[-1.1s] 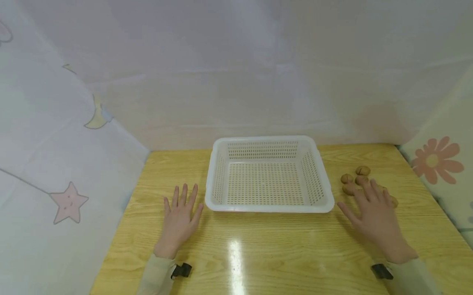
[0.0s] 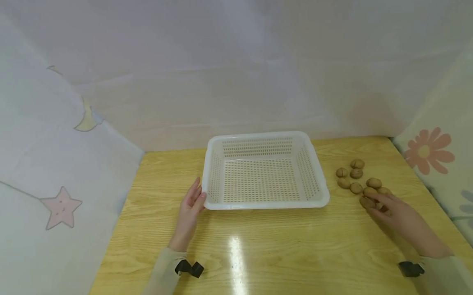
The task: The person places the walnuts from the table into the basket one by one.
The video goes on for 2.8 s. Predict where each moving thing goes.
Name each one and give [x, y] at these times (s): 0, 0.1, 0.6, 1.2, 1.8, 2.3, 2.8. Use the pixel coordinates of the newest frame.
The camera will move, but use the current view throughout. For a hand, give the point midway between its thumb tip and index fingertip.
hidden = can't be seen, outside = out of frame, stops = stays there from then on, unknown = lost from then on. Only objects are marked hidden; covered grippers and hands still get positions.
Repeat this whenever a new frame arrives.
brown walnut: [367, 202] [367, 202] [365, 203] [357, 188] [312, 165] [272, 154] [243, 154]
right hand: [376, 204] [375, 203] [370, 205] [362, 191] [317, 169] [277, 156] [245, 156]

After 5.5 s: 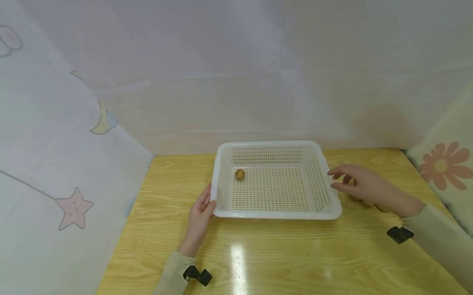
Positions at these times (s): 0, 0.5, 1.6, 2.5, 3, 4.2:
brown walnut: hidden hidden [396, 210] [395, 207] [381, 200] [302, 165]
right hand: [336, 182] [378, 192] [404, 211] [401, 208] [388, 199] [308, 168]

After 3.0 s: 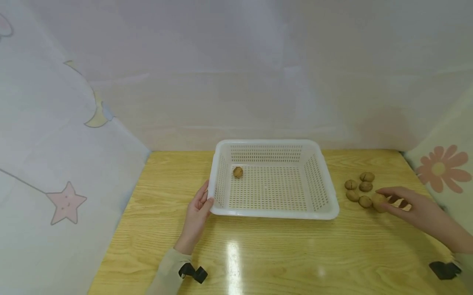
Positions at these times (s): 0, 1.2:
brown walnut: [379, 201] [301, 164]
right hand: [386, 200] [306, 167]

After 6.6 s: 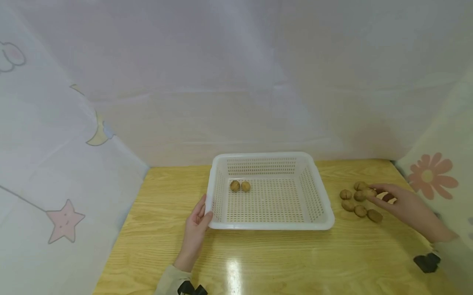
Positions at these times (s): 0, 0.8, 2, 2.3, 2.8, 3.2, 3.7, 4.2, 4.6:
brown walnut: [369, 193] [343, 183] [266, 171] [261, 178] [256, 186] stops
right hand: [376, 194] [349, 184] [271, 173] [263, 179] [259, 187] [260, 184] [278, 172] [310, 175] [343, 182]

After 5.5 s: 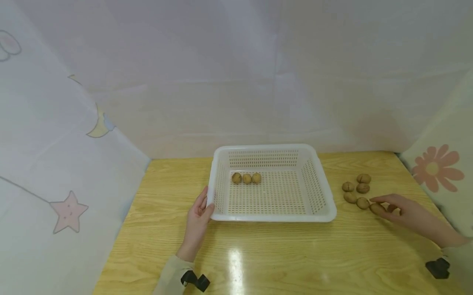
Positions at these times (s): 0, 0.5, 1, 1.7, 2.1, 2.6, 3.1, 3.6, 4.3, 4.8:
brown walnut: [378, 209] [376, 213] [365, 202] [315, 178] [275, 173] [246, 187] [244, 191] stops
right hand: [381, 209] [383, 215] [374, 204] [321, 180] [280, 176] [249, 188] [247, 189] [262, 178] [310, 175] [352, 180]

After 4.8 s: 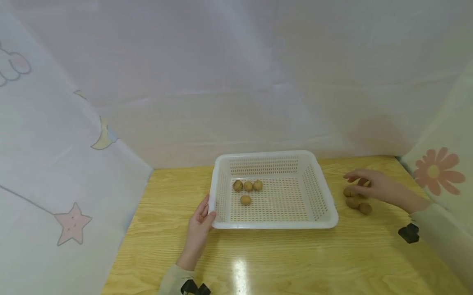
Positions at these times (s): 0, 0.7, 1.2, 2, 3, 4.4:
brown walnut: [365, 183] [365, 183] [362, 182] [351, 177] [299, 173] [257, 197]
right hand: [352, 184] [374, 182] [367, 179] [357, 175] [304, 175] [258, 198]

